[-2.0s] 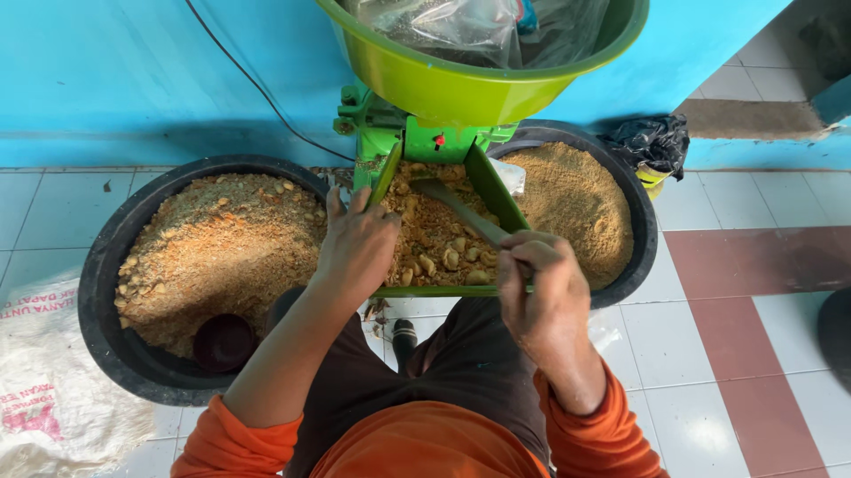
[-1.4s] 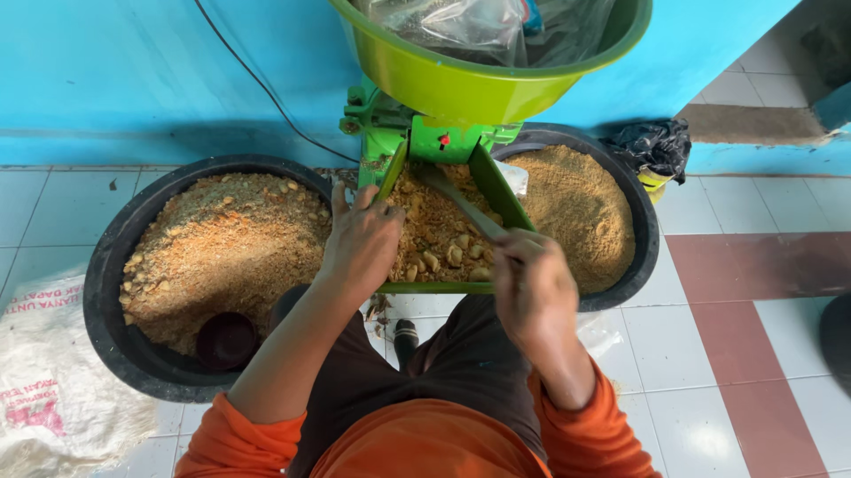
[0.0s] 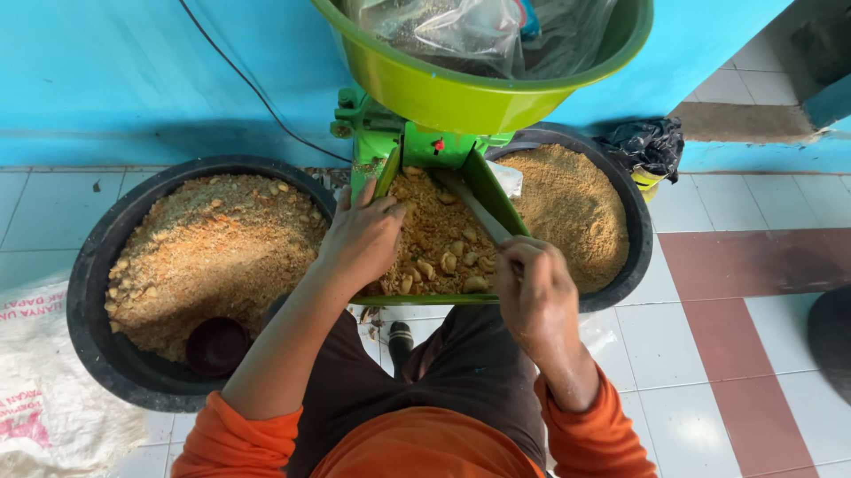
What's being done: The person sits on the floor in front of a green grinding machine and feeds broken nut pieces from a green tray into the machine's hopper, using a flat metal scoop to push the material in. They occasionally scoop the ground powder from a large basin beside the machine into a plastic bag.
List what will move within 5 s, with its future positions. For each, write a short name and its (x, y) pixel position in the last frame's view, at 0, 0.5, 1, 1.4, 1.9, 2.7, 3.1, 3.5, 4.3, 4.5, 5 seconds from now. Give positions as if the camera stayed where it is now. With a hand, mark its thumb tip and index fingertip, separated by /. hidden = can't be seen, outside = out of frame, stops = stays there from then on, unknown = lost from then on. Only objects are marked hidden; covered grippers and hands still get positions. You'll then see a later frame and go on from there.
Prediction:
long flat spatula: (484, 216) (459, 224) (502, 226) (485, 241) (477, 226) (483, 241) (500, 245) (547, 249) (455, 245) (450, 237) (451, 235)
left hand: (393, 229)/(400, 206) (387, 234)/(391, 221) (393, 240)/(389, 235) (396, 240)/(397, 226) (399, 237)/(392, 231) (379, 211)/(413, 202) (388, 214)/(402, 218) (399, 243)/(401, 239) (396, 244)/(385, 235) (398, 236)/(386, 233) (398, 234)/(389, 229)
right hand: (505, 265)/(520, 265) (485, 263)/(500, 259) (543, 275)/(555, 268) (513, 274)/(528, 271) (505, 264)/(514, 259) (502, 291)/(519, 254) (553, 308)/(547, 283) (624, 305)/(628, 286) (471, 280)/(500, 271) (470, 282)/(496, 276) (475, 284)/(500, 283)

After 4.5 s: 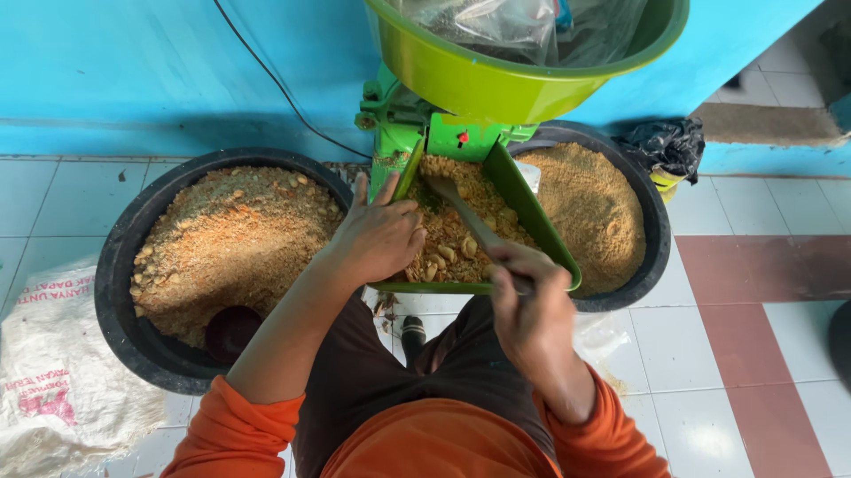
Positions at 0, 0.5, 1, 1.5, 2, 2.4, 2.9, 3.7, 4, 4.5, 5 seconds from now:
long flat spatula: (477, 227) (479, 225) (465, 214) (509, 217) (496, 219) (481, 222) (546, 250) (510, 213) (537, 233) (522, 226) (486, 211)
left hand: (421, 228)/(408, 225) (421, 226)/(410, 221) (411, 235)/(412, 216) (429, 239)/(417, 239) (405, 237)/(404, 246) (413, 230)/(412, 234) (429, 171)/(430, 168) (408, 185)/(403, 198) (423, 176)/(448, 176) (408, 196)/(422, 199) (420, 207)/(425, 210)
right hand: (496, 273)/(523, 266) (501, 274)/(527, 273) (478, 266)/(500, 257) (545, 264)/(562, 262) (515, 254)/(534, 249) (498, 271)/(517, 264) (594, 290)/(616, 294) (525, 254)/(542, 250) (579, 283)/(598, 282) (539, 263)/(560, 258) (490, 263)/(506, 256)

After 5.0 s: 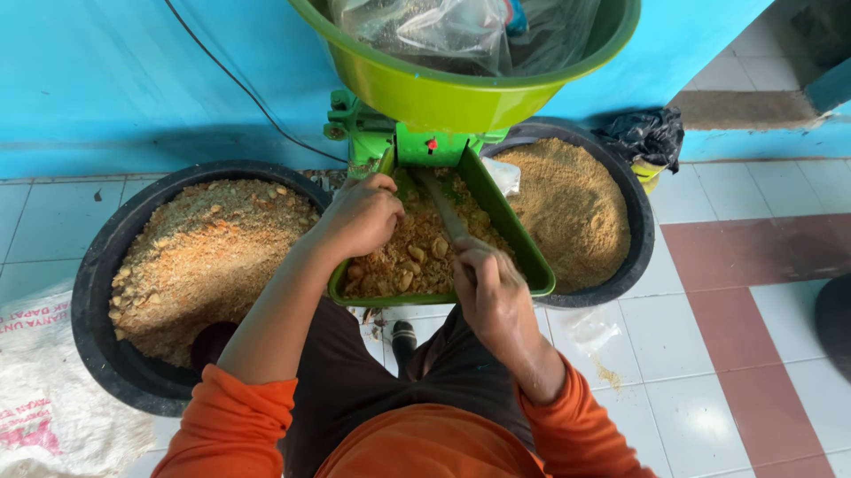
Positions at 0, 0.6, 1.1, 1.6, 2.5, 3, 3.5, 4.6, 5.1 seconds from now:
long flat spatula: (451, 219) (468, 221) (458, 219) (472, 219) (536, 244) (488, 232) (484, 227) (511, 235) (530, 249)
left hand: (392, 215)/(399, 217) (391, 236)/(397, 228) (390, 232)/(401, 224) (387, 230)/(408, 224) (405, 232)/(403, 224) (408, 228)/(404, 216) (398, 193)/(388, 209) (393, 186)/(398, 195) (395, 188)/(390, 199)
right hand: (459, 271)/(474, 264) (478, 261)/(487, 254) (476, 260)/(478, 252) (494, 260)/(497, 250) (590, 271)/(618, 269) (515, 265)/(532, 262) (509, 266)/(529, 265) (541, 275)/(555, 272) (565, 290)/(581, 287)

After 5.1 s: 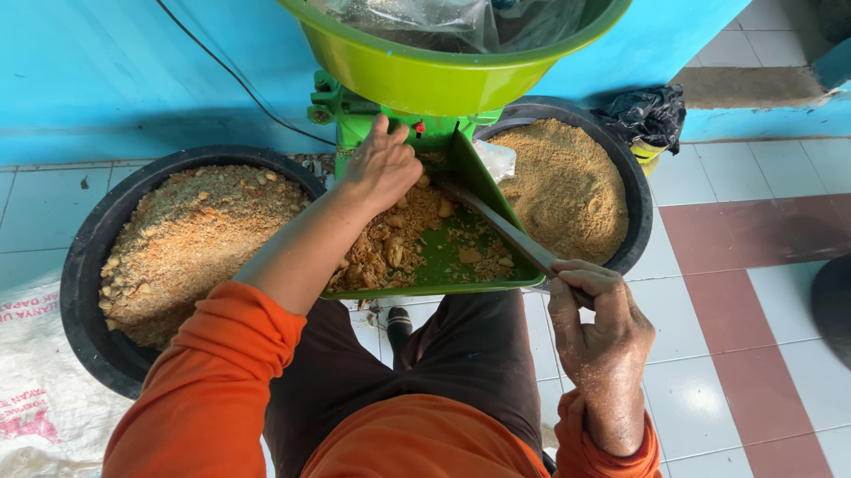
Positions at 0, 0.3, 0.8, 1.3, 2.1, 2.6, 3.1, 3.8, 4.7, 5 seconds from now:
long flat spatula: (519, 239) (521, 245) (507, 225) (510, 229) (573, 283) (574, 284) (572, 281) (599, 310) (457, 220) (436, 216)
left hand: (383, 174)/(378, 185) (397, 161)/(394, 164) (383, 169)/(374, 185) (386, 170)/(389, 181) (421, 210)/(441, 200) (432, 195)/(443, 182) (408, 179)/(413, 163) (386, 231)/(391, 236) (365, 221)/(377, 207) (375, 223)/(373, 217)
right hand: (555, 281)/(572, 279) (562, 288)/(580, 287) (543, 273)/(555, 267) (555, 284)/(566, 282) (659, 341)/(678, 342) (660, 344)/(676, 353) (653, 338)/(676, 339) (707, 383)/(722, 373) (479, 280)/(495, 266) (453, 284)/(472, 276)

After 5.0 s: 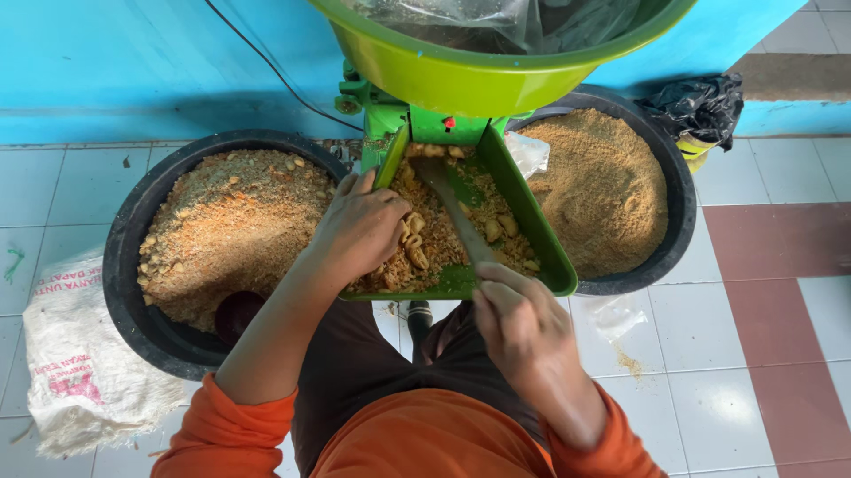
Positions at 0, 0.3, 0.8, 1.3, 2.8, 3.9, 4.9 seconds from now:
long flat spatula: (461, 223) (454, 224) (447, 229) (477, 237) (530, 232) (456, 220) (506, 275)
left hand: (399, 220)/(397, 213) (412, 222)/(404, 216) (417, 238)/(408, 221) (415, 239)/(417, 219) (405, 177)/(394, 195) (408, 252)/(400, 234) (395, 205)/(399, 197)
right hand: (476, 295)/(497, 290) (469, 298)/(485, 293) (455, 298)/(469, 299) (485, 298)/(500, 299) (546, 280)/(558, 273) (459, 267)/(463, 259) (561, 354)/(567, 330)

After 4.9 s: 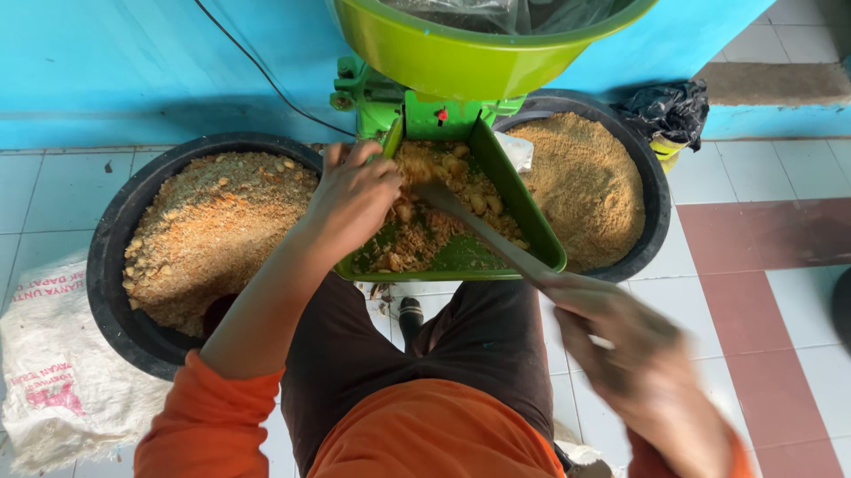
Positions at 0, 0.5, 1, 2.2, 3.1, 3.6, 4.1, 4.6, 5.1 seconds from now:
long flat spatula: (503, 247) (477, 188) (463, 194) (450, 224) (434, 203) (488, 209) (504, 200) (459, 191) (527, 222)
left hand: (391, 196)/(394, 189) (382, 205)/(388, 201) (398, 218)/(395, 213) (399, 217)/(390, 208) (397, 215)/(388, 205) (396, 215)/(393, 197) (394, 213)/(392, 197) (389, 212)/(392, 201) (388, 202)/(403, 182)
right hand: (556, 318)/(561, 294) (498, 228)/(524, 223) (485, 238)/(513, 234) (476, 269)/(496, 266) (446, 257)/(459, 255) (520, 258)/(542, 259) (542, 221)/(561, 223) (471, 244)/(481, 233) (585, 262)/(600, 250)

